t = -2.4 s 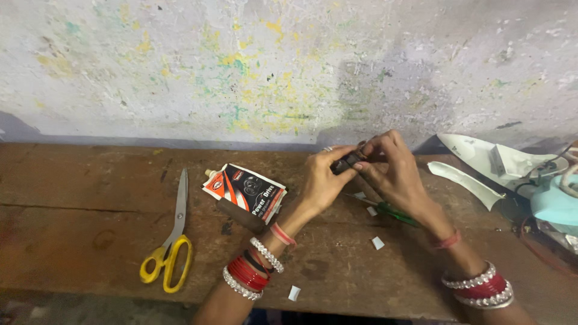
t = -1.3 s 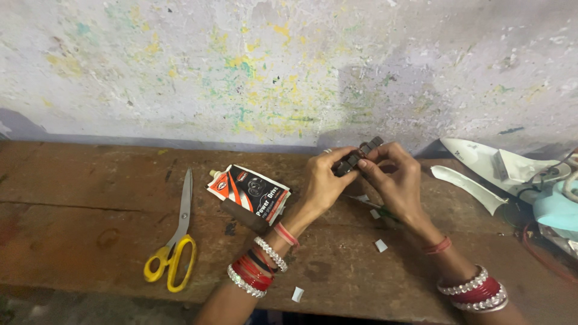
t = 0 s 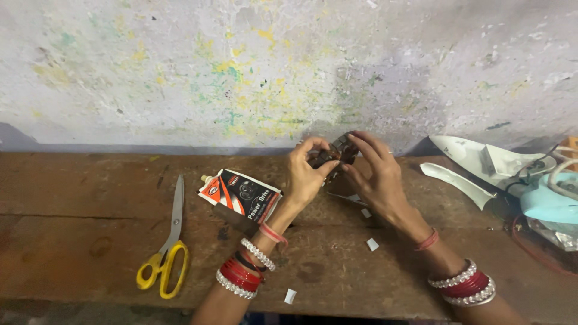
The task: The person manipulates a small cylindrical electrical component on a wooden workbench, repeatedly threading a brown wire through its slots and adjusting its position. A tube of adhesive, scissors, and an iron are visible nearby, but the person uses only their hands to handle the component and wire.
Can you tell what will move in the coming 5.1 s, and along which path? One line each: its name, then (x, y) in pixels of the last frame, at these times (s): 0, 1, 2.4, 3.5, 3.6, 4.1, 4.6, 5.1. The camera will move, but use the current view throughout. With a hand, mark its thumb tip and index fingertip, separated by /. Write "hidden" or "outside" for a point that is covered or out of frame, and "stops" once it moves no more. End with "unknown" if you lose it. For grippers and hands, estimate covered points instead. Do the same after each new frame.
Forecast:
round motor stator with copper windings and shaft: (334, 153) (335, 162) (342, 156) (346, 151) stops
left hand: (337, 161)/(328, 148) (324, 152)/(326, 147) (346, 173)/(339, 152) (341, 147)/(341, 124) (340, 146)/(341, 124) (323, 135)/(332, 124) (329, 136)/(333, 125) (334, 153)/(340, 131)
right hand: (344, 168)/(351, 135) (344, 171)/(349, 139) (348, 175)/(357, 137) (364, 154)/(369, 137) (363, 154)/(369, 138) (363, 154)/(365, 141) (365, 154)/(366, 140) (366, 154)/(366, 135)

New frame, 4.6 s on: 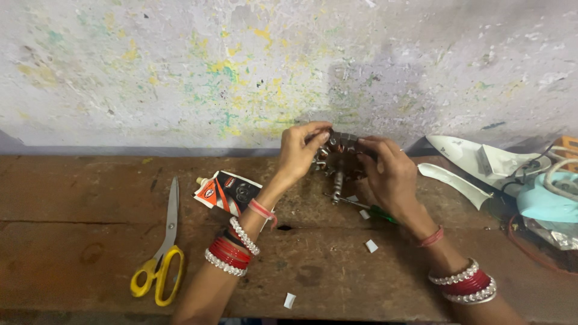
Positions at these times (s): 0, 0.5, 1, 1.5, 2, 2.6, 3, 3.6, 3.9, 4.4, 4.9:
green-handled screwdriver: (370, 209) (370, 209) (370, 209) (391, 213) (376, 159) (366, 159) (366, 161) (364, 163) (362, 164) (371, 161) (367, 165)
left hand: (327, 138)/(330, 127) (331, 156)/(337, 133) (327, 148)/(331, 130) (328, 149)/(330, 129) (326, 152)/(328, 131) (327, 152)/(329, 130) (329, 153)/(332, 131) (328, 152)/(332, 130) (332, 156)/(333, 133) (338, 155)/(338, 131) (343, 156)/(342, 133)
right hand: (363, 156)/(364, 143) (364, 156)/(364, 137) (364, 213)/(357, 199) (377, 206)/(370, 203) (373, 161)/(370, 154) (370, 156)/(370, 154) (369, 160)/(368, 156) (367, 163)/(370, 158) (362, 164)/(366, 160) (371, 157)/(375, 154) (360, 159)/(366, 156)

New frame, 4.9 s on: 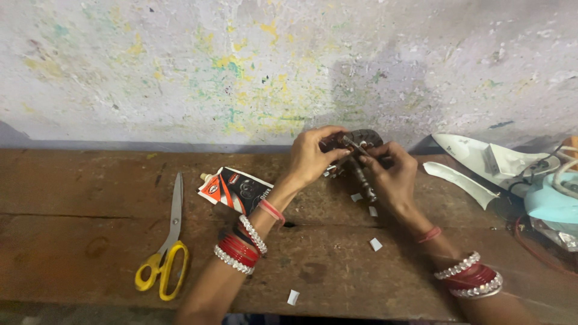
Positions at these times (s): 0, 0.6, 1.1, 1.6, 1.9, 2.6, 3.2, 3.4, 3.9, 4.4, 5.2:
green-handled screwdriver: (376, 161) (391, 150) (402, 149) (396, 153) (392, 157) (400, 154) (407, 149) (406, 157) (409, 153) (412, 211) (405, 225)
left hand: (348, 154)/(347, 130) (345, 158)/(348, 135) (345, 157)/(349, 136) (343, 157)/(347, 133) (344, 157)/(347, 132) (347, 163)/(352, 134) (346, 167)/(355, 133) (339, 164)/(353, 139) (336, 160)/(346, 141) (340, 160)/(347, 134) (342, 155)/(333, 135)
right hand: (364, 156)/(371, 153) (380, 151)/(382, 144) (391, 147)/(380, 146) (382, 154)/(381, 145) (379, 154)/(378, 146) (379, 149)/(381, 147) (380, 146)/(381, 146) (378, 152)/(384, 156) (398, 150)/(395, 154) (388, 212)/(391, 213) (393, 217)/(389, 209)

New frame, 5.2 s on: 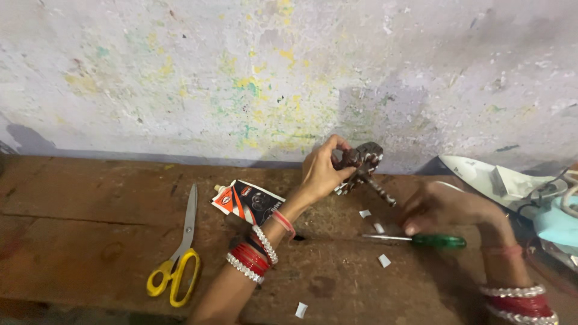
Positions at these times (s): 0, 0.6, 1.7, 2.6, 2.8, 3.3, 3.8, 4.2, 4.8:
left hand: (354, 168)/(346, 149) (357, 169)/(343, 134) (353, 152)/(355, 146) (348, 149)/(350, 147) (351, 162)/(352, 150) (354, 168)/(357, 165) (347, 168)/(348, 164) (362, 170)/(360, 158) (356, 155)/(356, 154)
right hand: (403, 231)/(399, 223) (350, 166)/(351, 143) (360, 166)/(364, 144) (363, 163)/(359, 145) (361, 165)/(357, 147) (370, 163)/(361, 137) (376, 156)/(365, 141) (376, 156)/(367, 138) (377, 152)/(370, 136)

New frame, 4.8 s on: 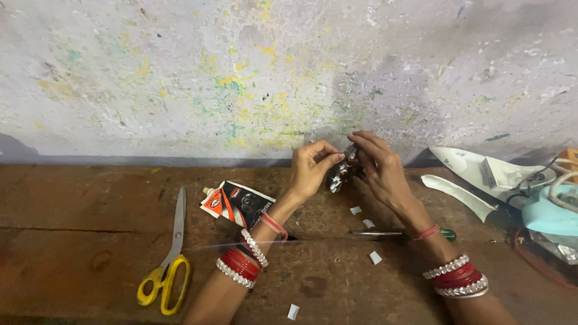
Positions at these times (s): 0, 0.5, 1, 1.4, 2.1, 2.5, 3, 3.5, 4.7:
round motor stator with copper windings and shaft: (344, 169) (344, 170) (345, 167) (342, 175) (363, 177) (364, 173) (356, 179) (348, 176) (340, 178)
left hand: (340, 155)/(340, 155) (342, 162)/(343, 156) (339, 161)/(340, 157) (344, 162)/(346, 157) (367, 164)/(366, 157) (369, 179)/(361, 158) (359, 189)/(357, 172) (337, 174)/(334, 154) (363, 201)/(323, 139)
right hand: (361, 152)/(353, 136) (360, 154)/(351, 138) (359, 161)/(354, 134) (357, 177)/(348, 140) (383, 164)/(374, 153) (381, 168)/(375, 160) (391, 166)/(377, 158) (373, 171)/(366, 161) (353, 172)/(353, 165)

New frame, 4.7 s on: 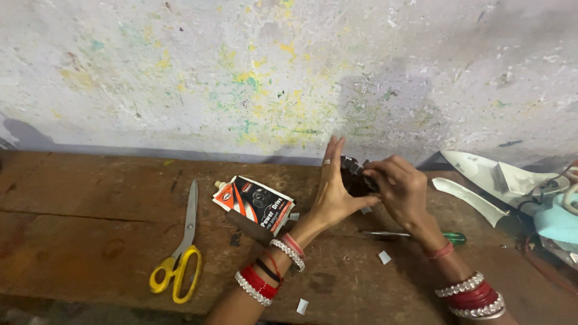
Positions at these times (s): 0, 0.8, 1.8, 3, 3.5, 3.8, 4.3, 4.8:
left hand: (378, 201)/(340, 137) (366, 196)/(345, 143) (361, 194)/(346, 143) (366, 205)/(350, 148) (364, 201)/(350, 148) stops
right hand: (369, 172)/(370, 165) (357, 173)/(354, 163) (367, 161)/(359, 154) (363, 176)/(356, 162) (385, 178)/(379, 170) (403, 153)/(395, 150) (364, 172)/(369, 174) (375, 170)/(372, 170)

